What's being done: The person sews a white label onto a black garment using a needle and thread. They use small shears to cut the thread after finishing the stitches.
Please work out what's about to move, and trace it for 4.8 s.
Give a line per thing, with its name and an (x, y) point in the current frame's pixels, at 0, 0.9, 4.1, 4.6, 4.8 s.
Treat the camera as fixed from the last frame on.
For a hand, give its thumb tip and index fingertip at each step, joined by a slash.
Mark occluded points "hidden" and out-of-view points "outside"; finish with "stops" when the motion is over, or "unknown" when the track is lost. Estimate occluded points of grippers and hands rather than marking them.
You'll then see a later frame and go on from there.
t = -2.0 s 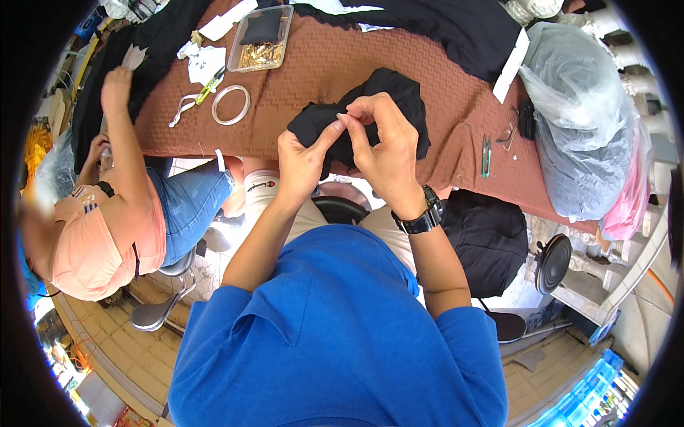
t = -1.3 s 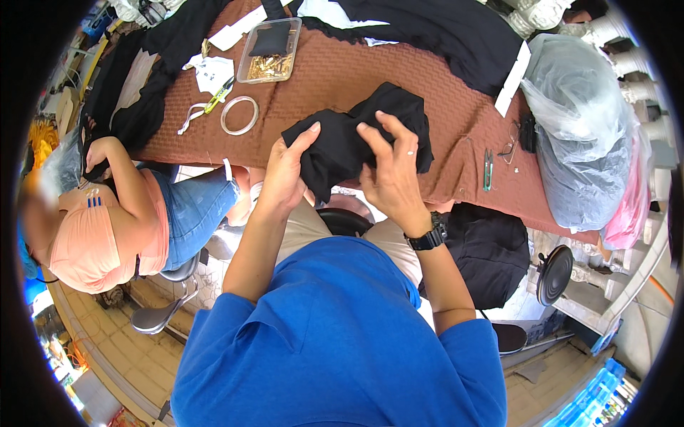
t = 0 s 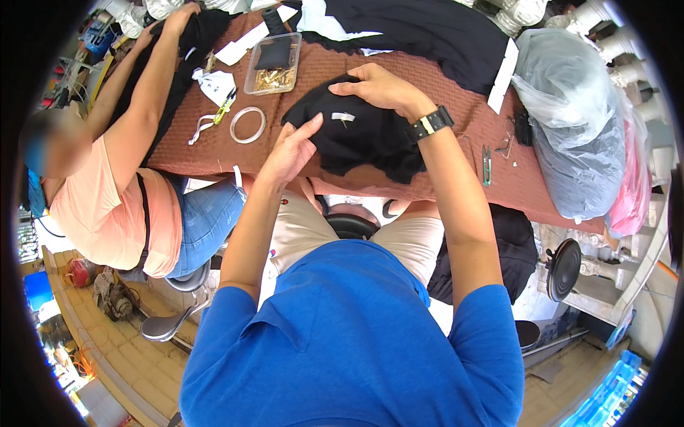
left hand: (320, 117)/(329, 104) (321, 110)/(331, 111) (323, 95)/(333, 94) (334, 110)/(348, 111) (334, 112)/(347, 111)
right hand: (331, 90)/(342, 94) (391, 81)/(397, 64) unknown

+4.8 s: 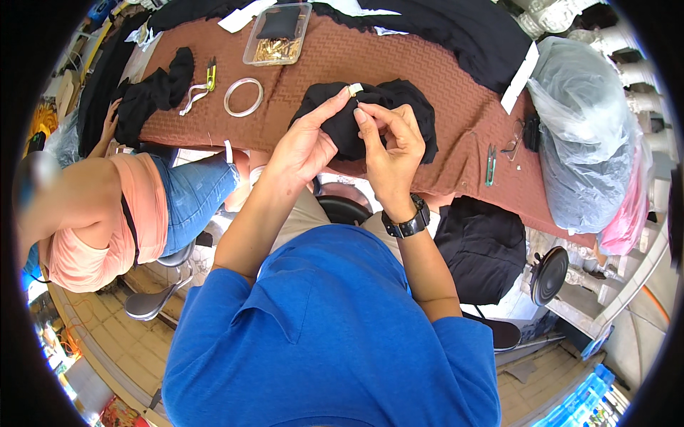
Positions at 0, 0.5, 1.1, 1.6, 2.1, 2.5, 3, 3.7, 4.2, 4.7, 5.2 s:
right hand: (358, 118)/(361, 105) (360, 116)/(362, 103) (360, 117)/(361, 106) (362, 117)/(364, 107) (361, 116)/(362, 105) (359, 114)/(361, 105) (359, 114)/(363, 108) (363, 100)/(362, 93) (661, 277)/(664, 269) (616, 265)/(622, 259) (355, 104)/(357, 98)

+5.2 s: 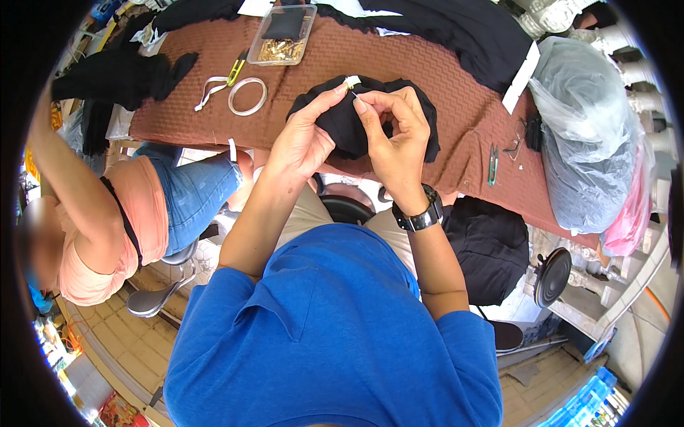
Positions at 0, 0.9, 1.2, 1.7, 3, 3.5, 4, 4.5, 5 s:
left hand: (340, 89)/(353, 84) (344, 93)/(354, 89) (346, 96)/(356, 90) (341, 93)/(355, 92) (326, 81)/(323, 94) (347, 90)/(359, 87) (350, 93)/(359, 90) stops

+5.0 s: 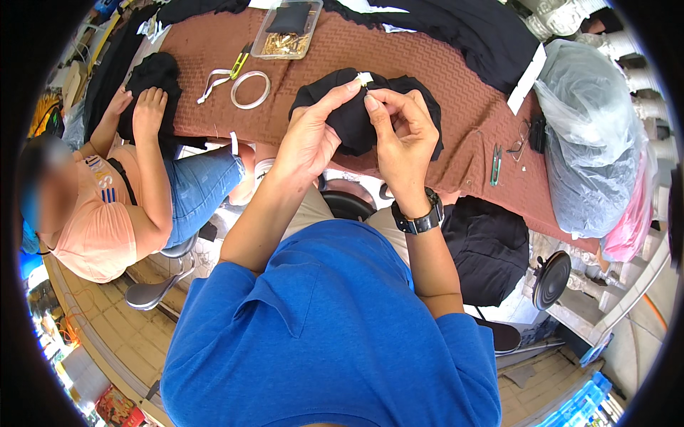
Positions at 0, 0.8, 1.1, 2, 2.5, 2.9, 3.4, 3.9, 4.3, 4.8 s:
left hand: (352, 88)/(359, 83) (347, 91)/(355, 88) (347, 94)/(354, 91) (317, 77)/(312, 83) (341, 78)/(357, 76) (343, 80)/(358, 81) (350, 87)/(356, 80) (352, 89)/(351, 87) (364, 90)/(363, 76) (346, 64)/(346, 56)
right hand: (367, 104)/(370, 96) (361, 106)/(364, 100) (372, 95)/(375, 81) unknown

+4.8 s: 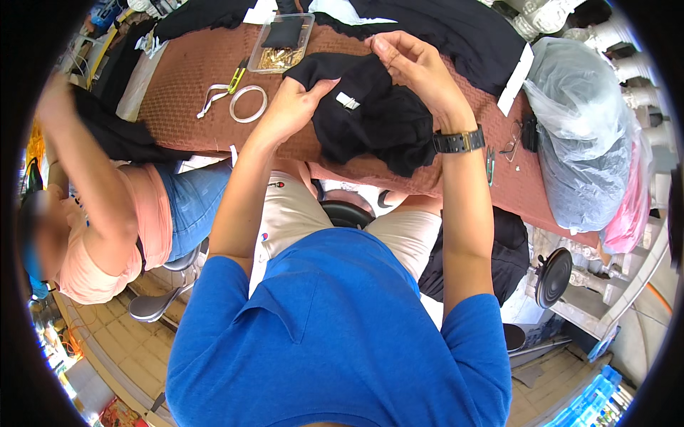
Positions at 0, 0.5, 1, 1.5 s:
black garment with white label: (366, 115) (356, 118) (363, 121) (350, 114)
left hand: (339, 76)/(338, 68) (310, 61)/(314, 80) (350, 85)/(355, 82) (287, 84)/(280, 77)
right hand: (377, 44)/(372, 47) (386, 227)/(344, 188) (369, 72)/(360, 70) (345, 75)/(330, 60)

